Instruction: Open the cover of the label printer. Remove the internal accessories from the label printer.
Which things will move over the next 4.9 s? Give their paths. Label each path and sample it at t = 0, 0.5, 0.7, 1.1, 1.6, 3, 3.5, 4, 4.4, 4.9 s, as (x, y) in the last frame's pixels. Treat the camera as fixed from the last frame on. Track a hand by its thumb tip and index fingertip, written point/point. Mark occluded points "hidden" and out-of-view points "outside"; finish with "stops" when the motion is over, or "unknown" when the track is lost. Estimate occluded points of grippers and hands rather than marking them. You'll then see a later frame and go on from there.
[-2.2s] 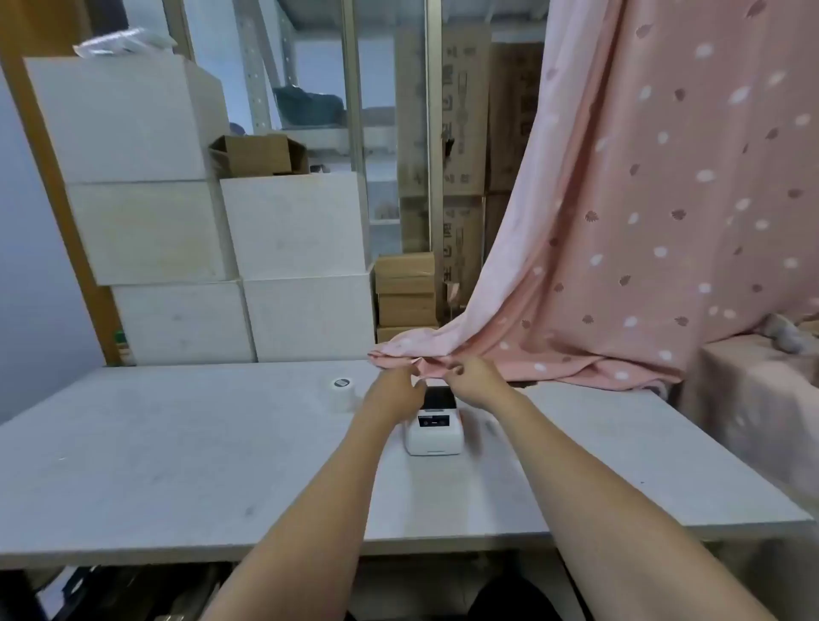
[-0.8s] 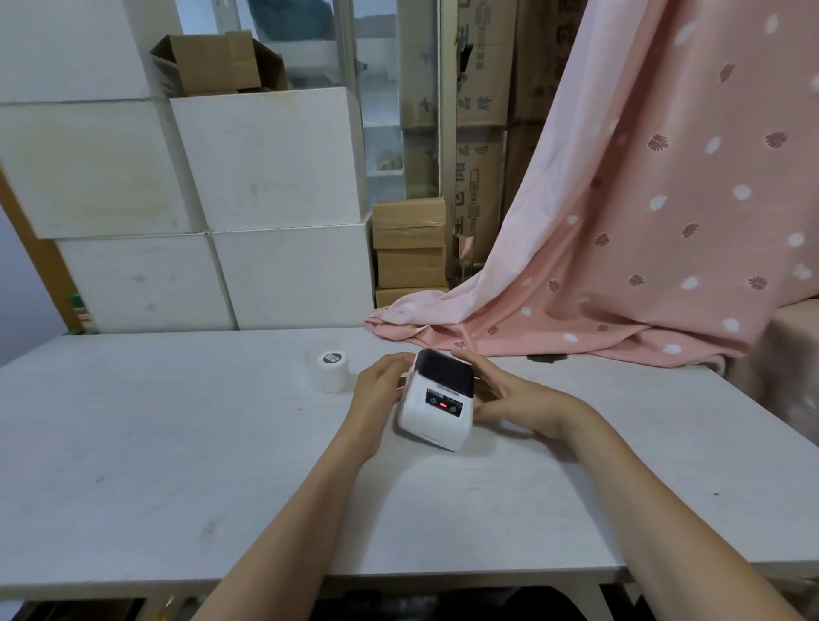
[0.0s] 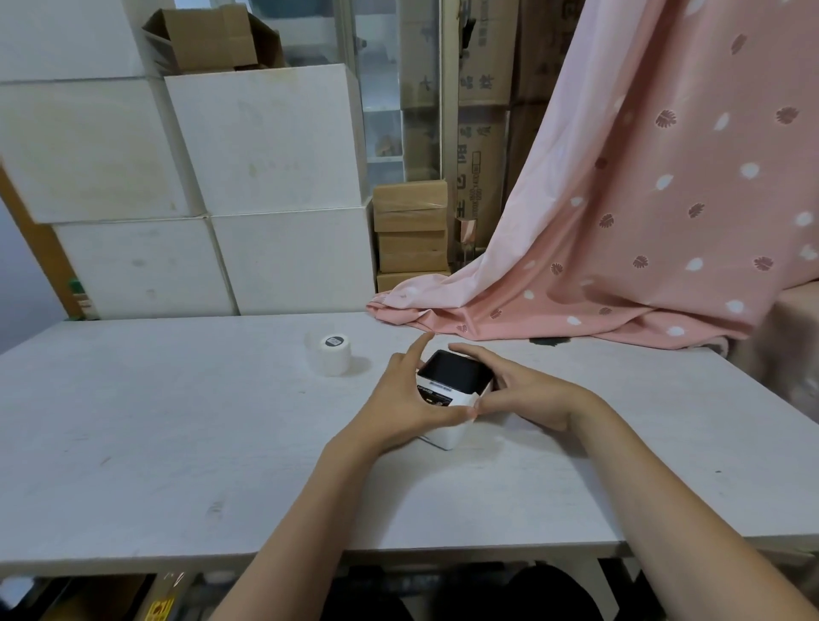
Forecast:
white label printer with black cover: (452, 397) (451, 388) (450, 387) (454, 387) (461, 384) (481, 407) (477, 391) (478, 391) (462, 388) (453, 385)
small white roll core: hidden hidden hidden hidden hidden (464, 384) (532, 364) (550, 388) stops
left hand: (471, 411)/(433, 329) (462, 402)/(423, 340) (459, 405)/(430, 361) (451, 405)/(437, 362) (452, 401)/(436, 359) (434, 392)/(452, 388) (438, 387)/(449, 381) (437, 387)/(454, 380) (432, 382)/(442, 376) (379, 340)/(405, 351)
right hand: (471, 413)/(449, 347) (468, 414)/(454, 332) (466, 418)/(455, 338) (464, 414)/(442, 360) (498, 361)/(483, 343) (477, 380)/(471, 383) (536, 369)/(543, 371) (535, 358)/(558, 372) (448, 417)/(490, 395) (484, 411)/(461, 364)

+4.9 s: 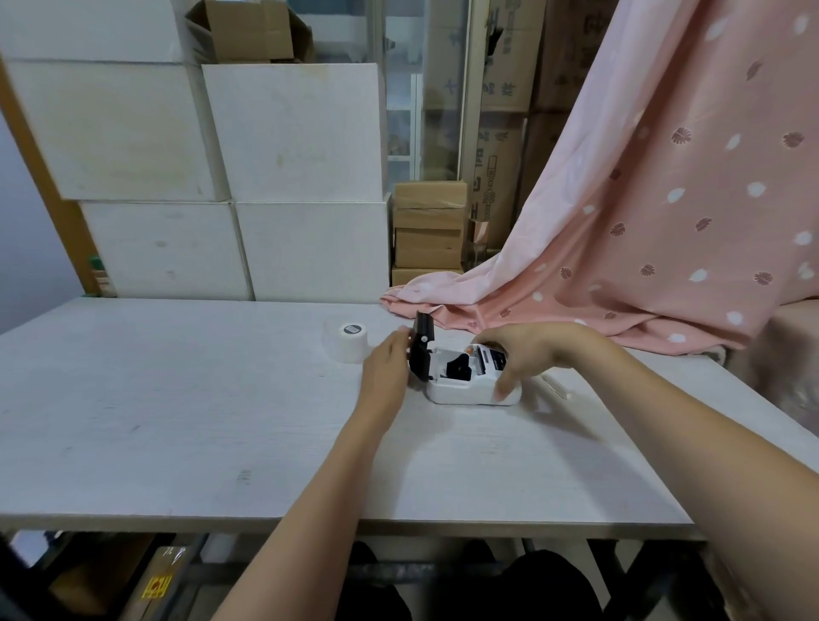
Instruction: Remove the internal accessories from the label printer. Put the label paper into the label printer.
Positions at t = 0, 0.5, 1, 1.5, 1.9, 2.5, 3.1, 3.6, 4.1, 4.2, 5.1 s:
white label paper roll: (351, 342) (351, 342) (361, 333) (388, 254) (410, 250) (455, 274) (475, 257) (492, 313) (468, 352) (466, 355) (454, 367)
left hand: (400, 329)/(424, 341) (362, 349)/(326, 329) (374, 340)/(349, 318) (410, 268)/(381, 227) (434, 267)/(403, 224) (451, 266)/(449, 263) (463, 259)/(466, 257) (453, 367)/(461, 355) (462, 386)/(458, 363) (459, 386)/(454, 368) (455, 386)/(445, 369)
right hand: (497, 401)/(475, 357) (474, 302)/(461, 281) (467, 290)/(453, 280) (400, 237)/(393, 245) (425, 255)/(413, 252) (473, 262)/(461, 249) (487, 268)/(485, 242) (501, 309)/(497, 287) (475, 342)/(463, 325) (473, 346)/(460, 329) (458, 363)/(439, 354)

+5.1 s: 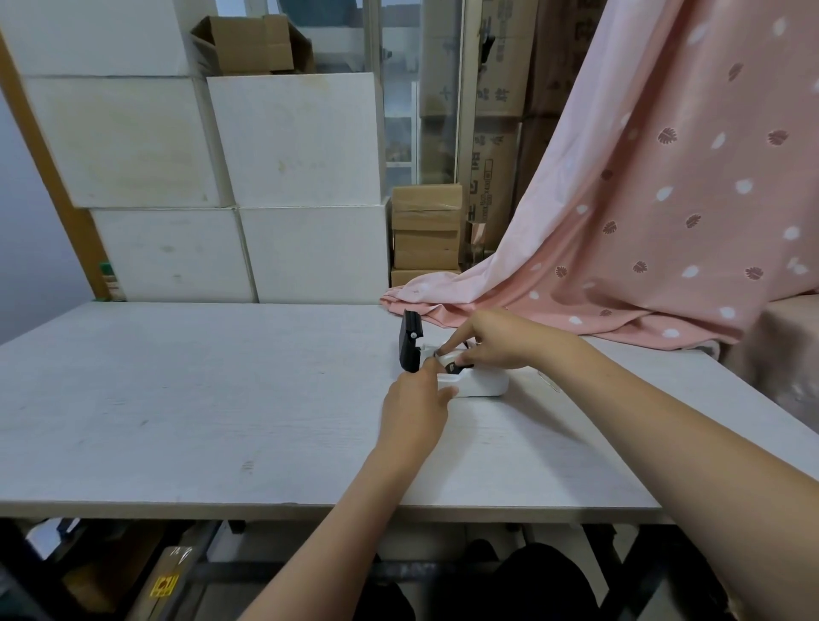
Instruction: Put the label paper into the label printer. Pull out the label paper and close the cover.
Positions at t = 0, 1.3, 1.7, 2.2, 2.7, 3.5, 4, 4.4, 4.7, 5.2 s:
white label paper roll: (449, 361) (458, 358) (459, 357) (459, 359) (461, 359) (461, 358) (462, 357) (460, 357) (460, 357) (480, 354)
left hand: (451, 381)/(441, 364) (454, 384)/(447, 344) (455, 383)/(447, 344) (452, 383)/(444, 343) (453, 383)/(446, 343) (454, 384)/(447, 343) (453, 383)/(450, 344) (442, 355)/(436, 358) (428, 358)/(401, 319) (457, 381)/(448, 324)
right hand: (453, 358)/(435, 350) (461, 334)/(456, 324) (454, 337)/(470, 340) (485, 352)/(493, 346) (510, 361)/(518, 357) (536, 365)/(539, 357) (544, 364)/(548, 358) stops

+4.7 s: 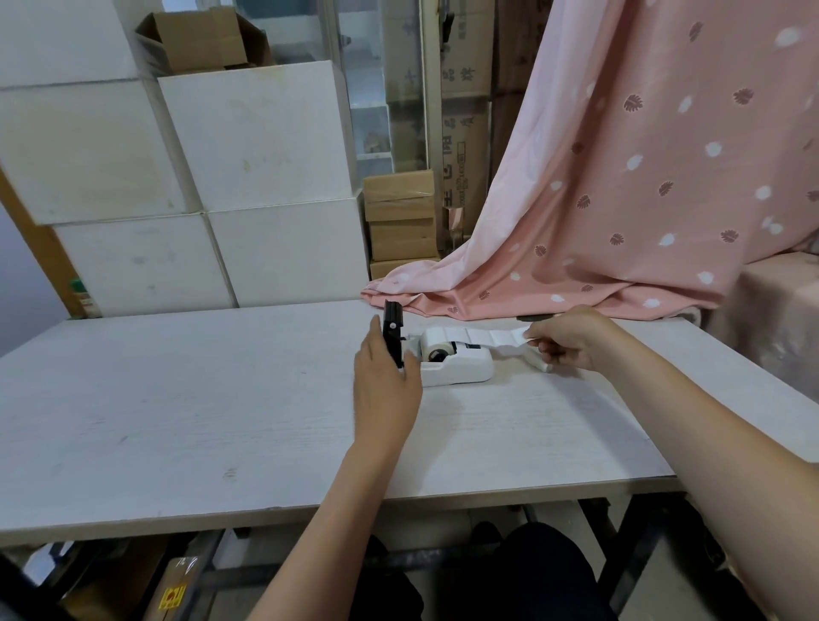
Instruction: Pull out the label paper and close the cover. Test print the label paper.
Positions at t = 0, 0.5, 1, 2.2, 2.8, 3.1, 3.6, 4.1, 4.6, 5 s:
white label printer with black cover: (445, 361) (454, 359) (456, 359) (455, 358) (456, 355) (454, 354) (427, 361) (443, 364) stops
white label paper roll: (438, 346) (458, 341) (469, 336) (479, 326) (481, 319) (437, 356) stops
left hand: (407, 349)/(377, 312) (438, 370)/(425, 313) (442, 380)/(441, 324) (436, 381)/(446, 332) (443, 381)/(444, 340) (424, 376)/(431, 344) (407, 347)/(405, 327) (419, 345)/(414, 328) (424, 353)/(411, 332) (420, 354)/(408, 333)
right hand: (527, 342)/(532, 339) (525, 344)/(529, 343) (519, 335)/(524, 330) (502, 325)/(507, 319) (508, 316)/(496, 320) (495, 336)/(476, 331) (476, 352)/(464, 365) (468, 361)/(436, 337) (448, 352)/(437, 330) (451, 349)/(433, 327)

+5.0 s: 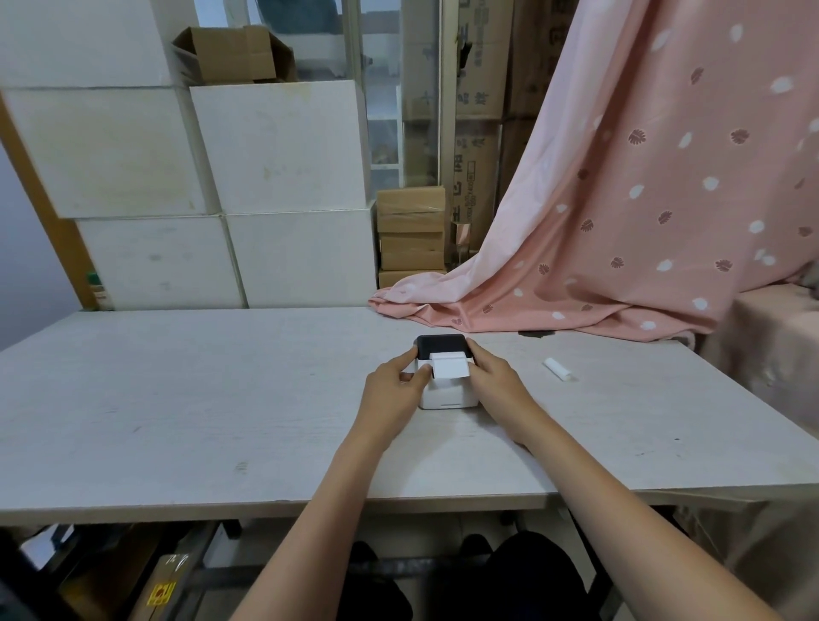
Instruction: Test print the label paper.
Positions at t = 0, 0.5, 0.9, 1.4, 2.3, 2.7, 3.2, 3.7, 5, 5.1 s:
right hand: (457, 358)/(441, 336) (461, 357)/(450, 331) (460, 358)/(446, 336) (463, 361)/(457, 332) (464, 364)/(451, 335) (463, 367)/(447, 339) (463, 366)/(453, 335) (464, 366)/(457, 334) (465, 367)/(446, 345) (464, 366)/(452, 337)

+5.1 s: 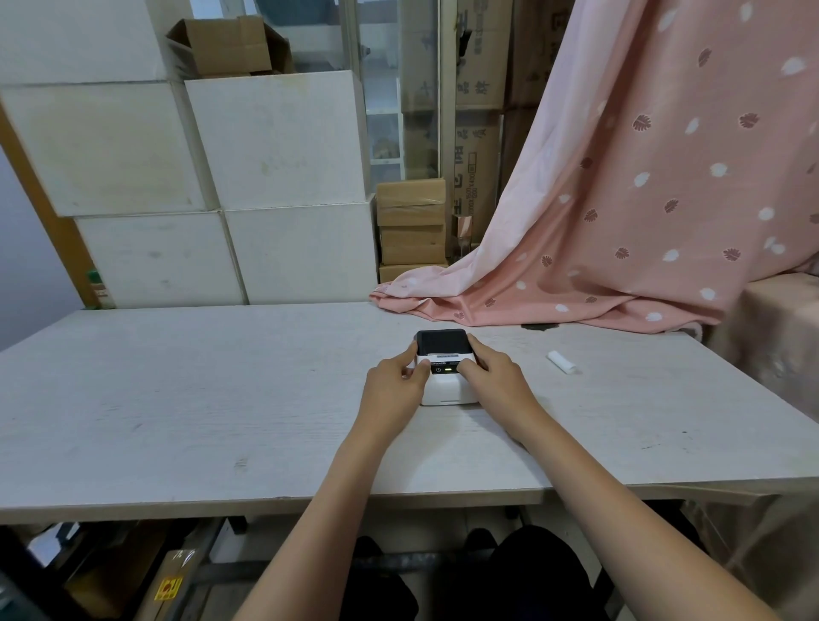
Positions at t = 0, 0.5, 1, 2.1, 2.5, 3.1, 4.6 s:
right hand: (465, 360)/(453, 330) (467, 361)/(452, 335) (465, 361)/(448, 341) (464, 363)/(446, 347) (463, 362)/(443, 342) stops

